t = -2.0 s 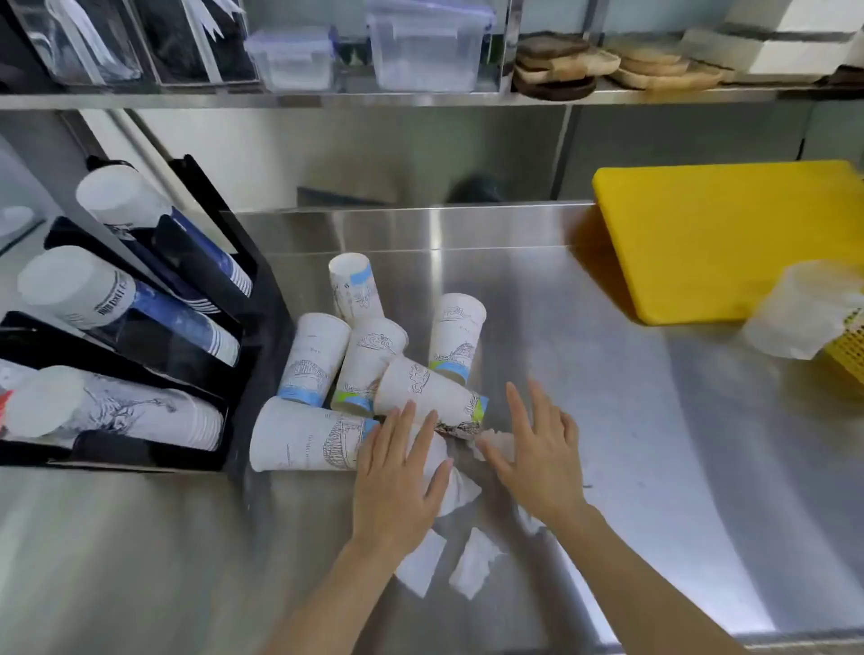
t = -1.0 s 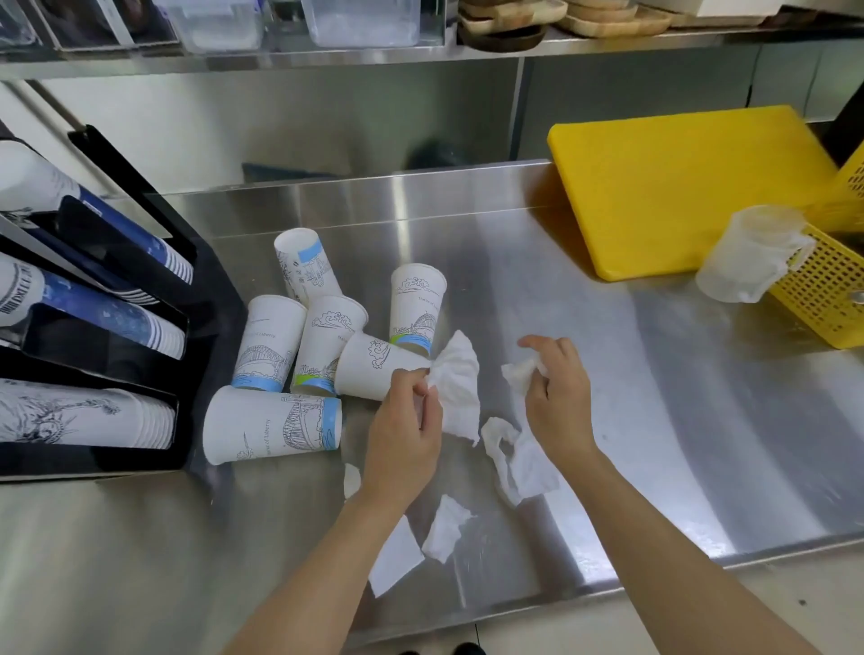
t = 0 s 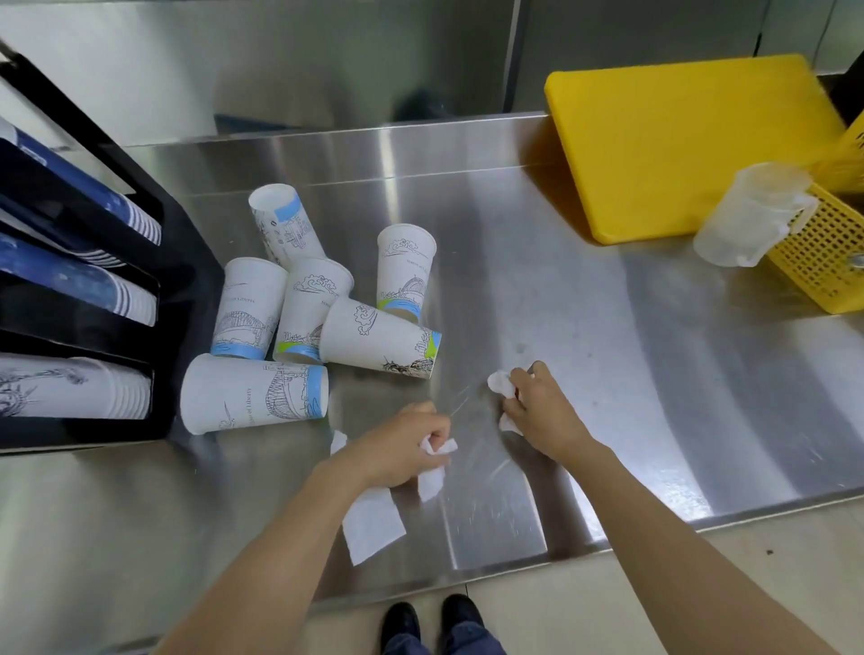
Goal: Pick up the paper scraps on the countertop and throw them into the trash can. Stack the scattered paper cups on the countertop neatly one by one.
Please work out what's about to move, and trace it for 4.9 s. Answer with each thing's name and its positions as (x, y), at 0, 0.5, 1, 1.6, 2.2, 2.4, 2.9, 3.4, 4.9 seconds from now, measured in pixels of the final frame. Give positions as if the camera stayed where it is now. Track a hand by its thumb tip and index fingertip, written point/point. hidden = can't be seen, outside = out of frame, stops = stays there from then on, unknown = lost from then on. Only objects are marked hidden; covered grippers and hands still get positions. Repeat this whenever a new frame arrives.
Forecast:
large crumpled white paper scrap: (437, 446) (312, 425) (266, 502) (203, 591) outside outside outside hidden hidden
small white paper scrap: (431, 481) (333, 469) hidden hidden hidden hidden hidden hidden hidden
flat white paper scrap: (371, 524) (371, 524) (368, 514) (289, 541) outside outside outside hidden hidden
left hand: (454, 455)/(433, 449) (299, 374)/(308, 374) (289, 429)/(290, 440) (202, 558)/(194, 538) outside outside outside outside (224, 423)/(139, 400)
right hand: (505, 392)/(512, 395) (397, 397)/(393, 408) (364, 527)/(347, 463) (311, 517)/(287, 534) outside outside outside outside (234, 438)/(241, 326)

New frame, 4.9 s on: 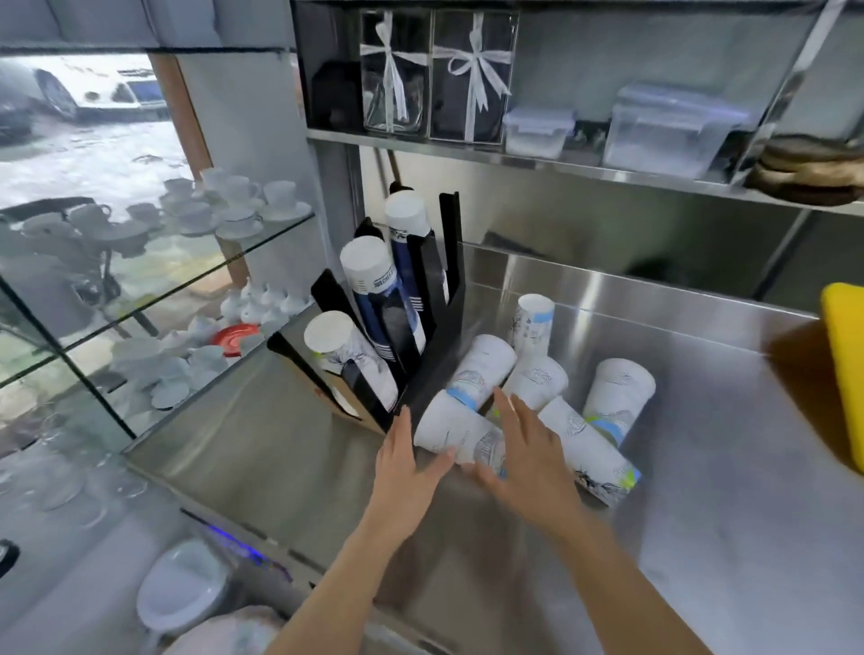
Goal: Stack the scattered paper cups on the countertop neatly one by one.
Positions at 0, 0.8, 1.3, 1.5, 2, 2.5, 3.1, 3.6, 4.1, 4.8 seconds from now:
white paper cup with blue band: (459, 434) (448, 421) (444, 417) (457, 396) (510, 440) (510, 440) (510, 440) (510, 440) (510, 440) (465, 502)
white paper cup with dark drawing: (591, 452) (591, 452) (591, 452) (591, 452) (591, 452) (573, 409) (613, 429) (599, 394) (594, 410) (594, 410)
left hand: (454, 444)/(407, 398) (431, 400)/(423, 395) (434, 396)/(411, 373) (478, 374)/(457, 347) (610, 399)/(547, 360) (607, 415)/(571, 398) (579, 380)/(575, 388) (595, 397)/(582, 374) (574, 363)/(543, 343) (461, 438)/(443, 433)
right hand: (466, 458)/(497, 382) (441, 449)/(464, 367) (439, 455)/(475, 372) (464, 431)/(508, 362) (566, 445)/(591, 402) (575, 442)/(591, 388) (589, 452)/(612, 378) (584, 438)/(612, 383) (585, 410)/(631, 352) (474, 527)/(445, 452)

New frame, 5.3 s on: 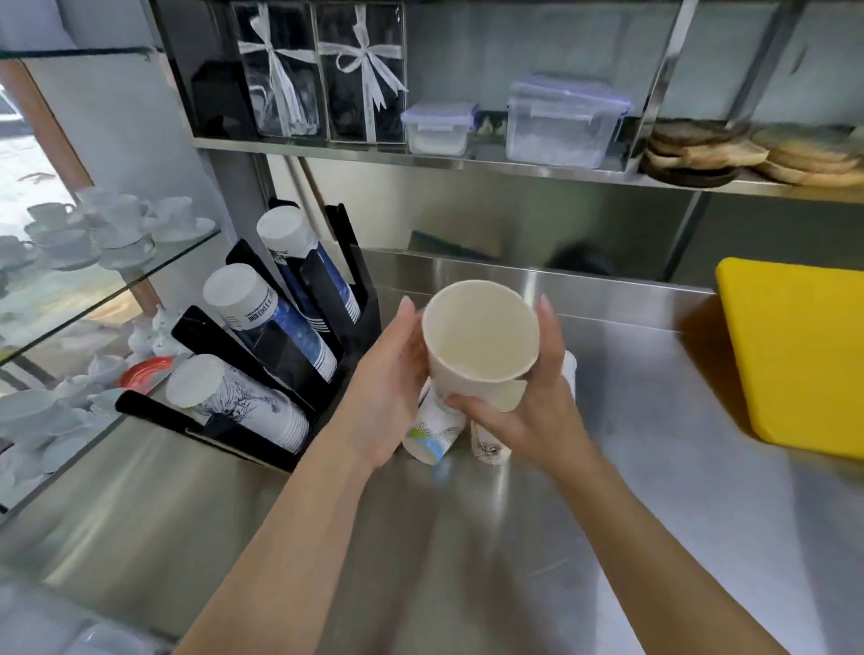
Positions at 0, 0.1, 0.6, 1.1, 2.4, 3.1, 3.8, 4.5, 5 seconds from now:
white paper cup with blue band: (479, 347) (511, 319) (507, 394) (505, 388) (505, 388) hidden hidden hidden hidden
white paper cup with blue-green band: (568, 371) (568, 371) (568, 371) (568, 371) (570, 265) (492, 383) (487, 377) stops
white paper cup with green-blue band: (435, 428) (435, 428) (435, 428) (435, 428) (435, 428) (435, 428) (441, 408) (410, 335) (498, 278)
left hand: (414, 302)/(471, 314) (451, 273)/(496, 269) (502, 384)/(481, 352) (538, 317)/(509, 306) (549, 188)/(571, 210) (487, 368)/(475, 348) (424, 396)/(435, 411) (384, 286)/(408, 299) (476, 215)/(507, 233)
right hand: (449, 404)/(533, 297) (485, 373)/(548, 278) (495, 419)/(520, 359) (543, 354)/(574, 327) (542, 283)/(602, 221) (479, 410)/(505, 356) (421, 427)/(437, 433) (385, 389)/(452, 303) (473, 337)/(575, 243)

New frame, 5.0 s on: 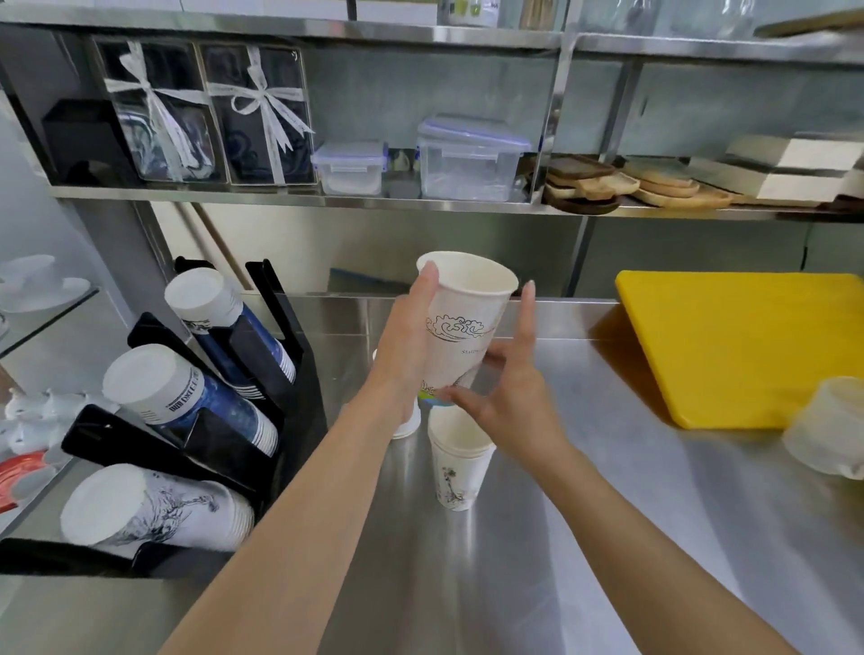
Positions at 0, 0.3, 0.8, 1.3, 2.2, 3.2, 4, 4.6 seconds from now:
white paper cup with dark drawing: (458, 477) (458, 477) (458, 477) (458, 477) (458, 477) (470, 474) (408, 300) (396, 382)
white paper cup with green-blue band: (459, 325) (465, 381) (461, 405) (466, 426) (466, 426) hidden hidden hidden
white paper cup with blue band: (345, 452) (345, 452) (345, 452) (389, 471) (459, 340) (468, 411) hidden hidden
left hand: (433, 267)/(461, 280) (449, 339)/(452, 312) (395, 385)/(397, 394) (352, 432)/(371, 457) (430, 288)/(443, 277) (453, 397)/(456, 391) (413, 332)/(387, 301) (392, 410)/(388, 393)
right hand: (441, 388)/(537, 289) (459, 403)/(490, 331) (426, 406)/(428, 407) (368, 483)/(402, 475) (446, 374)/(498, 285) (474, 466)/(478, 379) (433, 307)/(419, 361) (419, 392)/(422, 413)

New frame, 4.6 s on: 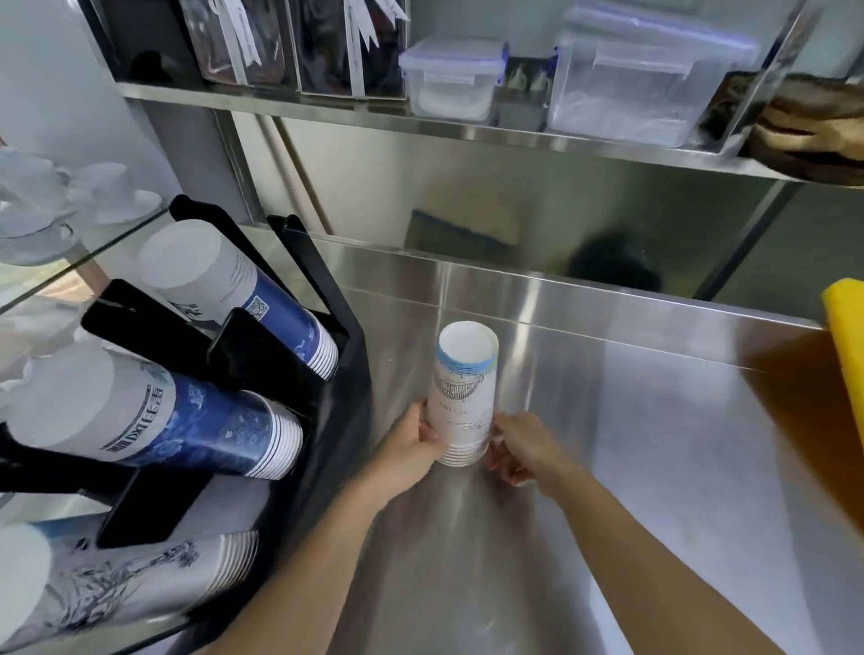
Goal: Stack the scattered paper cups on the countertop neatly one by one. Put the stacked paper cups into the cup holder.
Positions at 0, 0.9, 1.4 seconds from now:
white paper cup with dark drawing: (464, 386) (418, 336) hidden
white paper cup with blue stripe: (462, 458) (432, 458) outside
left hand: (453, 436)/(452, 409) (385, 351)/(408, 346) outside
right hand: (493, 411)/(492, 443) (473, 345)/(433, 358) (145, 302)/(99, 353)

